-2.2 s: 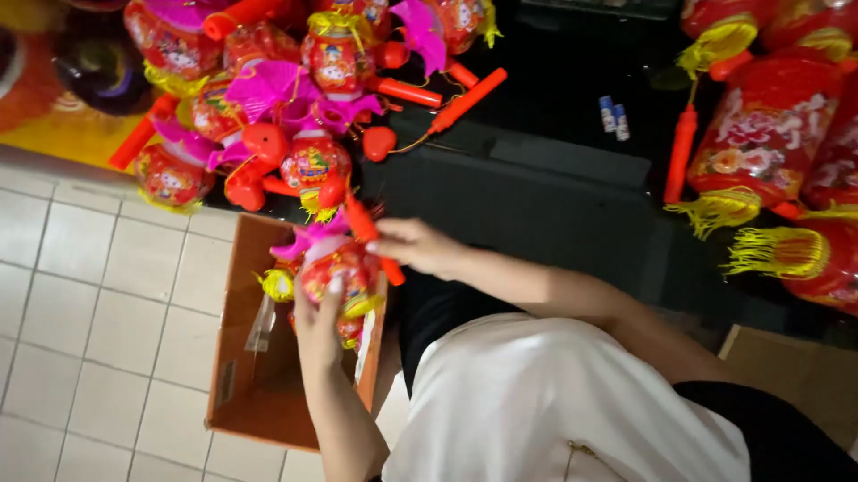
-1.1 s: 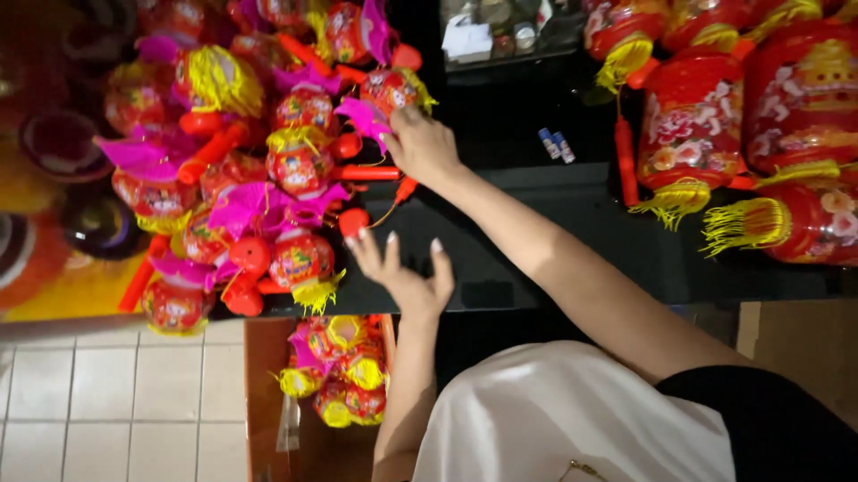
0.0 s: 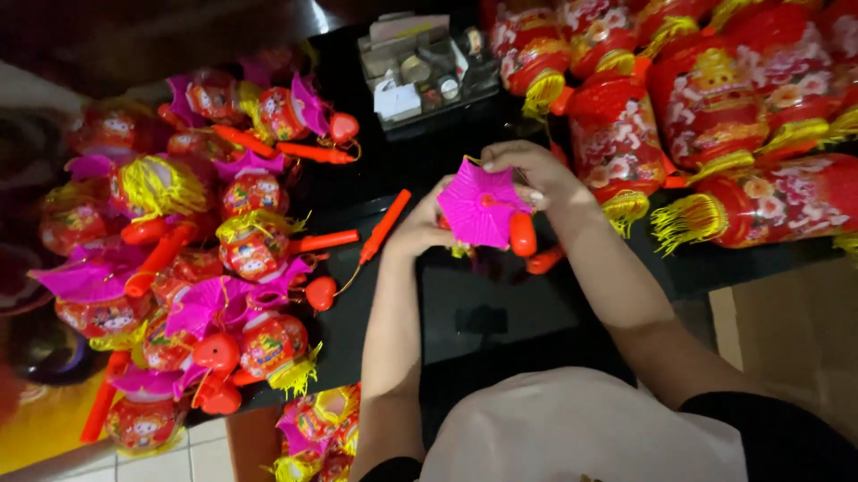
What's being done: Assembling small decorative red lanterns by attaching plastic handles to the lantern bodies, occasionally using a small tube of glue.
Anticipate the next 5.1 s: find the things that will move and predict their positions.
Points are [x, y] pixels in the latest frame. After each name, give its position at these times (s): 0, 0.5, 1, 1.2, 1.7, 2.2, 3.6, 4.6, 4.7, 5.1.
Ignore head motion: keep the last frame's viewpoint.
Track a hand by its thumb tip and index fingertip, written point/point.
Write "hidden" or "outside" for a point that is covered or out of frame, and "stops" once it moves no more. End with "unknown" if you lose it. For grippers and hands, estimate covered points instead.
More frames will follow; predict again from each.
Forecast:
small red lantern with magenta roof and heart: [477, 212] [421, 190] [416, 182] [412, 176] [422, 220] [434, 218] [450, 225] [445, 226] stops
red plastic handle tube: [544, 260] [499, 193] [447, 212] [451, 201] [512, 189] [498, 200] [491, 223] stops
left hand: [466, 248]/[469, 184] [389, 185]/[413, 172] [398, 182]/[399, 165] [371, 173]/[401, 156] [400, 225]/[424, 200] [418, 233]/[412, 190] [432, 229]/[440, 197] [430, 231]/[436, 200] [429, 231]/[436, 200] [426, 235]/[426, 201]
right hand: [487, 165]/[487, 175] [491, 186]/[474, 179] [451, 245]/[448, 178] [456, 202]/[453, 176] [509, 187]/[498, 168] [496, 182]/[484, 164] [487, 202]/[482, 211] stops

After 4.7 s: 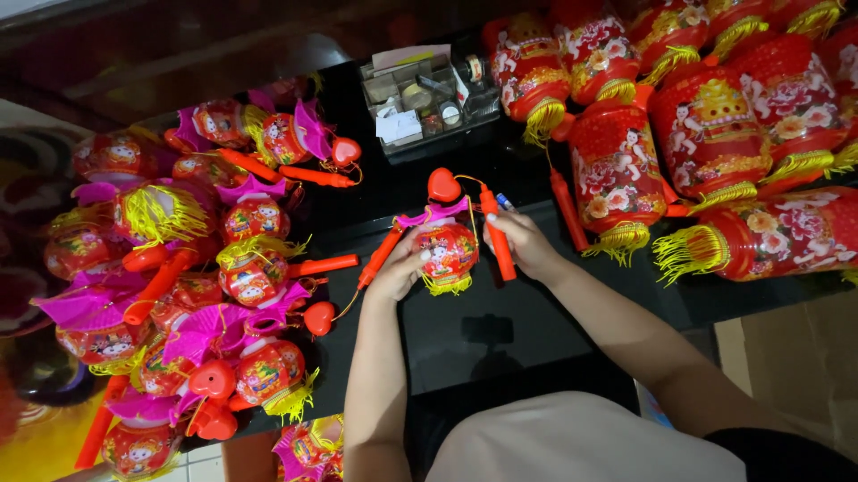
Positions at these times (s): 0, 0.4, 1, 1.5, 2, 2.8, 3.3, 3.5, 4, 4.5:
small red lantern with magenta roof and heart: [445, 248] [443, 249] [452, 255] [458, 281] [477, 305] [458, 276] [439, 280] [424, 281] [412, 272] [412, 272]
left hand: [429, 253]/[436, 220] [427, 256]/[427, 221] [464, 291]/[446, 240] [455, 272]/[437, 236] [437, 286]/[466, 299] [476, 288]/[447, 248] [442, 270]/[426, 260] [418, 266]/[399, 259] [514, 263]/[480, 240] [477, 219]/[482, 202]
right hand: [488, 218]/[487, 231] [487, 220]/[485, 230] [483, 229]/[483, 228] [485, 246]/[479, 230] [514, 278]/[507, 267] [506, 224]/[496, 220] [500, 226]/[484, 238] [494, 237]/[482, 243] [503, 230]/[486, 236] [493, 240]/[480, 241]

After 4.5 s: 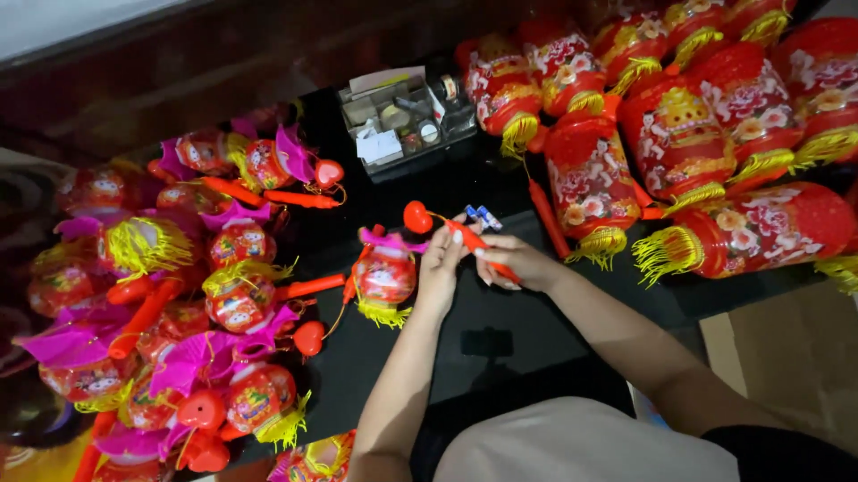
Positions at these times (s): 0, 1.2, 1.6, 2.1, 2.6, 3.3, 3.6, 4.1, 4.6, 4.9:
red plastic handle tube: [491, 260] [480, 237] [476, 236] [476, 238] [474, 236] [476, 231] [474, 217] [446, 231] [422, 234] [423, 238]
left hand: [460, 232]/[464, 216] [435, 230]/[436, 222] [429, 229]/[430, 222] [431, 228]/[433, 222] [429, 228]/[430, 221] [424, 226]/[424, 224] [427, 228]/[426, 231] [436, 230]/[424, 229] [415, 225]/[408, 233] [416, 225]/[409, 231]
right hand: [478, 251]/[465, 254] [482, 248]/[488, 235] [479, 245]/[484, 229] [477, 248]/[479, 224] [479, 248]/[481, 228] [483, 241]/[486, 223] [489, 235]/[484, 214] [464, 257]/[467, 222] [452, 236]/[455, 190] [454, 221]/[447, 205]

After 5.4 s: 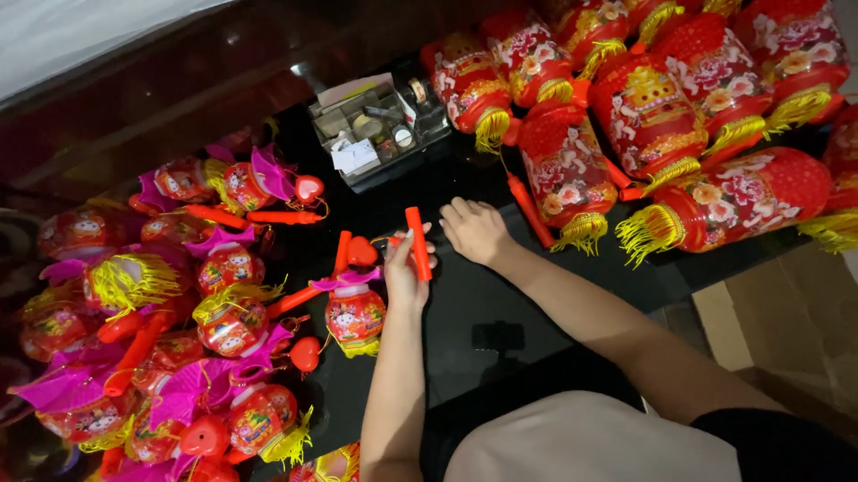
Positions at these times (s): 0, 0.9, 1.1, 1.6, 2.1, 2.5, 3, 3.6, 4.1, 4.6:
red plastic handle tube: [418, 244] [428, 245] [428, 245] [441, 256] [442, 259] [444, 261] [435, 256] [421, 247] [438, 255] [442, 257]
blue and white battery: hidden hidden hidden [476, 214] [480, 211] [477, 214] [453, 237] [447, 231] [458, 213] [459, 207]
left hand: [412, 233]/[405, 237] [427, 234]/[416, 237] [427, 234]/[415, 237] [441, 240]/[432, 244] [446, 243]/[435, 247] [452, 248]/[437, 250] [435, 239]/[425, 247] [415, 231]/[408, 240] [449, 242]/[428, 244] [452, 247]/[431, 247]
right hand: [438, 221]/[448, 219] [436, 220]/[444, 220] [436, 218]/[440, 212] [452, 216]/[451, 210] [462, 211]/[463, 217] [459, 219]/[460, 222] [452, 224]/[442, 209] [444, 238]/[445, 228] [456, 212]/[454, 203] [456, 215]/[453, 193]

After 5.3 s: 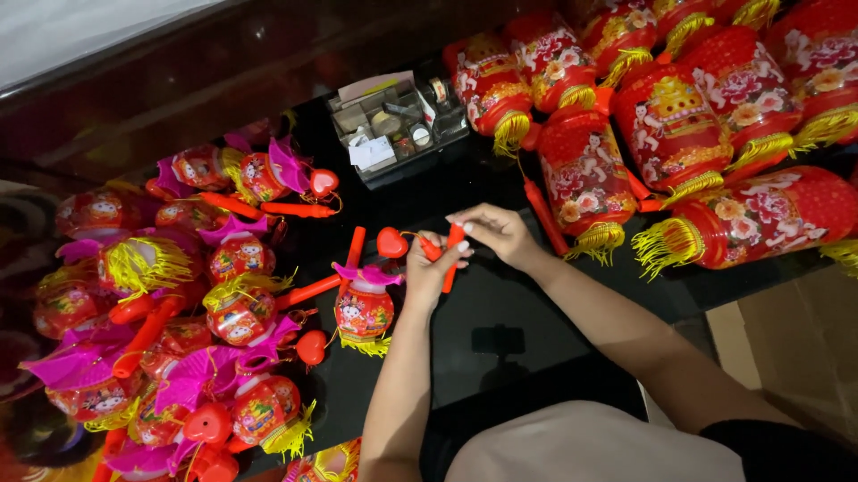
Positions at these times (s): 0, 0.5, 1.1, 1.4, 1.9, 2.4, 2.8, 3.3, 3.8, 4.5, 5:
red plastic handle tube: [452, 257] [448, 235] [451, 237] [458, 236] [455, 237] [458, 235] [468, 241] [456, 235] [464, 239] [469, 241] [474, 249]
left hand: [464, 244]/[441, 245] [444, 233]/[430, 242] [421, 220]/[425, 221] [428, 224]/[426, 210] [425, 223]/[423, 213] [433, 224]/[425, 209] [437, 228]/[427, 209] [433, 225]/[429, 217] [436, 230]/[429, 208] [448, 232]/[442, 214] [454, 242]/[454, 223]
right hand: [463, 225]/[455, 220] [447, 245]/[442, 215] [450, 245]/[446, 230] [456, 240]/[449, 228] [453, 244]/[449, 234] [455, 242]/[449, 230] [460, 230]/[459, 248] [452, 241]/[455, 238] [460, 235]/[456, 227] [461, 249]/[458, 234] [464, 234]/[475, 263]

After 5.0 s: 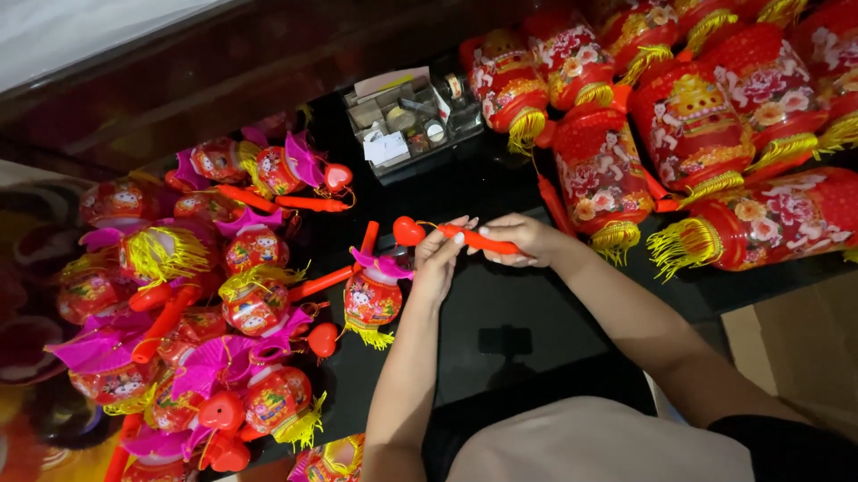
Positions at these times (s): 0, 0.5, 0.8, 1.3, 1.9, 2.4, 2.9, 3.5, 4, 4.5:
small red lantern with magenta roof and heart: [373, 296] [373, 296] [373, 296] [373, 296] [373, 296] [373, 296] [372, 281] [377, 274] [417, 257] [439, 243]
red plastic handle tube: [485, 242] [487, 240] [493, 242] [494, 244] [483, 240] [485, 245] [494, 249] [494, 247] [509, 235] [509, 227]
left hand: [466, 235]/[466, 217] [461, 232]/[457, 210] [457, 228]/[453, 207] [457, 228]/[447, 204] [454, 228]/[448, 211] [458, 230]/[449, 215] [460, 235]/[456, 210] [461, 236]/[455, 213] [462, 268]/[449, 236] [401, 222]/[428, 218]
right hand: [477, 228]/[486, 257] [475, 222]/[480, 254] [478, 227]/[472, 234] [478, 223]/[477, 247] [476, 230]/[475, 248] [475, 234]/[468, 246] [475, 222]/[494, 262] [479, 224]/[486, 259] [497, 213]/[499, 244] [499, 202]/[485, 225]

